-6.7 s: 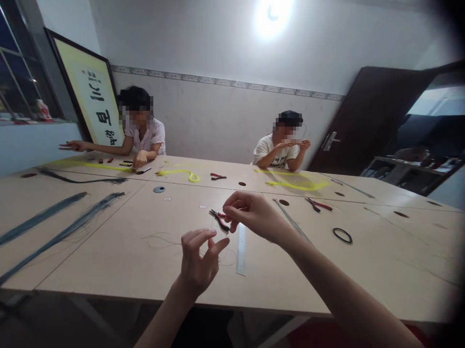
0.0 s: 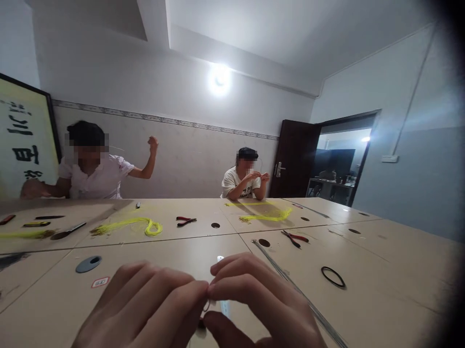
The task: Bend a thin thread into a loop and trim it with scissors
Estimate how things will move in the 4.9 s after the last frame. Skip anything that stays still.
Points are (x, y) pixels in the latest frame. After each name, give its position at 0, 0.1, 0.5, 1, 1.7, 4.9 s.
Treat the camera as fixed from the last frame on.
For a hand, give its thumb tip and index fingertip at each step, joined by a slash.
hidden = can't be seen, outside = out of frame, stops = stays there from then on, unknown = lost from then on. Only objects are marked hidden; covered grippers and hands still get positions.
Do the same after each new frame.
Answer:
red-handled pliers: hidden (197, 326) (197, 326) (197, 326) (197, 326) (187, 296)
thin thread with loop: (207, 303) (208, 297) (219, 273) (223, 268) (214, 269) hidden
right hand: (206, 307)/(205, 303) (208, 298)/(206, 300) (226, 267)/(227, 279) (226, 261)/(227, 277) (212, 272)/(210, 282) (193, 316)/(196, 304)

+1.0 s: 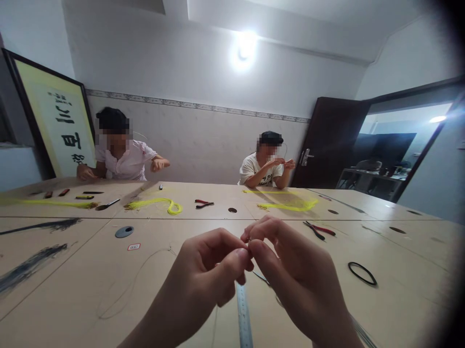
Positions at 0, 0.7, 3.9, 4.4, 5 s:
red-handled pliers: (223, 292) (223, 292) (205, 268) (211, 236) (261, 243)
thin thread with loop: (246, 246) (238, 245) hidden hidden (192, 219)
left hand: (250, 246)/(250, 270) (226, 250)/(235, 265) unknown
right hand: (250, 239)/(251, 254) (237, 247)/(234, 256) (211, 284)/(213, 275) (210, 248)/(215, 240) (260, 243)/(254, 233)

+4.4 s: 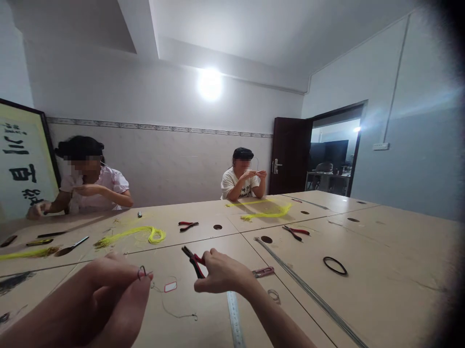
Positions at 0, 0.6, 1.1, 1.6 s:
red-handled pliers: (196, 261) (234, 257) (223, 256) (220, 259)
thin thread with loop: hidden (171, 247) (183, 253) (184, 255)
right hand: (196, 274)/(201, 264) (236, 258)/(228, 249) (227, 251)/(217, 248) (225, 253)/(215, 250)

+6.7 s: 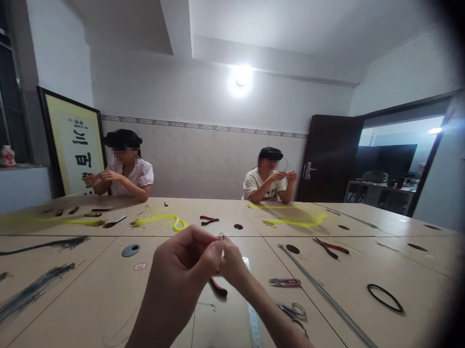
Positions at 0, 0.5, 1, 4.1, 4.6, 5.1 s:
steel ruler: (254, 319) (254, 319) (254, 319) outside outside hidden
thin thread with loop: (221, 238) (241, 255) (246, 261) (137, 216) (177, 247) (202, 254)
left hand: (220, 244)/(218, 255) (237, 256)/(238, 268) (242, 262)/(240, 281) (156, 217)/(141, 235) (192, 238)/(178, 275) (192, 222)/(188, 237)
right hand: (204, 247)/(206, 242) (242, 260)/(235, 257) (248, 261)/(251, 274) unknown

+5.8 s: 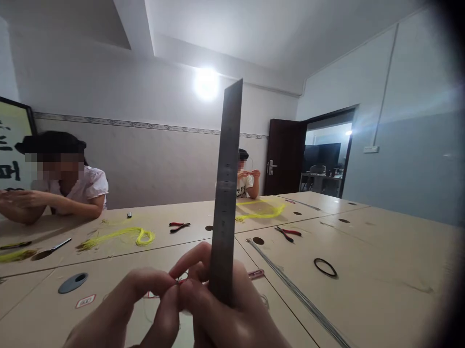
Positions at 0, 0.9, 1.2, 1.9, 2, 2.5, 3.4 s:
steel ruler: (227, 193) (261, 153) (231, 193) (237, 176) (238, 178) (243, 176) (200, 168)
thin thread with loop: (178, 281) (191, 270) (185, 277) (187, 264) (188, 265) (178, 265) (175, 272)
right hand: (175, 273)/(170, 276) (197, 263)/(197, 273) (187, 264)/(188, 280) (186, 261)/(188, 274) (187, 260)/(189, 272) (186, 259)/(182, 258) (176, 270)/(178, 282)

